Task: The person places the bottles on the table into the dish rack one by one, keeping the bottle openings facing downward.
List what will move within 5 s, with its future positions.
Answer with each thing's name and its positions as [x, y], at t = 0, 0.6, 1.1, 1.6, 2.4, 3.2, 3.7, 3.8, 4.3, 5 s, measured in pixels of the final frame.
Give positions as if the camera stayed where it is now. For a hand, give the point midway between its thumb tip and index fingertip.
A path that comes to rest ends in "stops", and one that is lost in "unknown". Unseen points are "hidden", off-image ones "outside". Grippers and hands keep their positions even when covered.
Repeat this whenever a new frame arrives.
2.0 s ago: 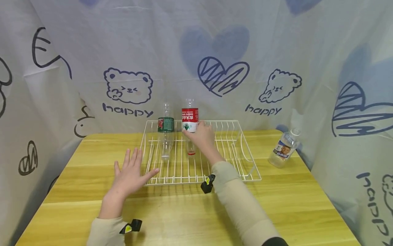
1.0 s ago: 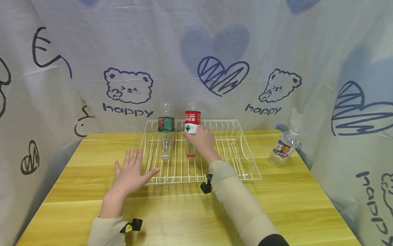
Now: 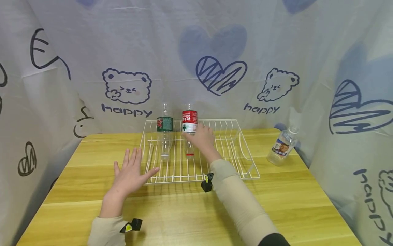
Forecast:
clear bottle with blue and white label: [282, 146] [282, 146] [282, 146] [282, 146] [282, 146] [282, 145] [281, 144] [280, 144] [274, 136] [259, 131]
right hand: [190, 130] [200, 122] [221, 119] [252, 128] [286, 142] [283, 140] [279, 140] [277, 140] [270, 133] [253, 132]

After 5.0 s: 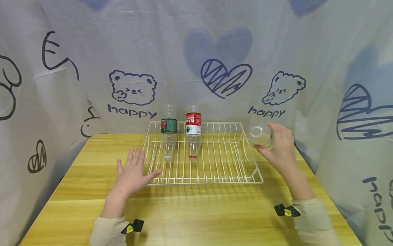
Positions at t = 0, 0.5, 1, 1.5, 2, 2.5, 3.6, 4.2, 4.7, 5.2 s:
clear bottle with blue and white label: [260, 135] [249, 142] [240, 142] [229, 144] [225, 144] [223, 141] [215, 143] [220, 143] [220, 141] [219, 139]
left hand: [153, 158] [154, 155] [181, 143] [206, 142] [212, 142] [213, 136] [204, 135] [208, 132] [208, 132] [204, 136]
right hand: [257, 135] [245, 139] [237, 141] [228, 145] [225, 146] [227, 144] [235, 136] [219, 139] [217, 137] [218, 136]

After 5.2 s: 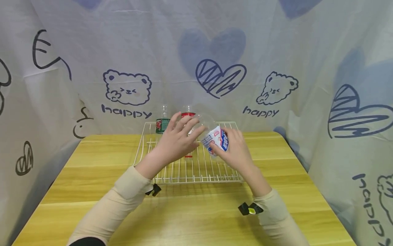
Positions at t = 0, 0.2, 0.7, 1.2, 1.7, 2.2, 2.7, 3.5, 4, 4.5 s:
clear bottle with blue and white label: [214, 138] [216, 137] [223, 132] [223, 128] [219, 127] [215, 130] [213, 136] [213, 135] [214, 135] hidden
left hand: [200, 135] [197, 138] [172, 142] [151, 152] [150, 157] unknown
right hand: [213, 136] [216, 135] [223, 129] [224, 123] [221, 123] [216, 127] [213, 133] stops

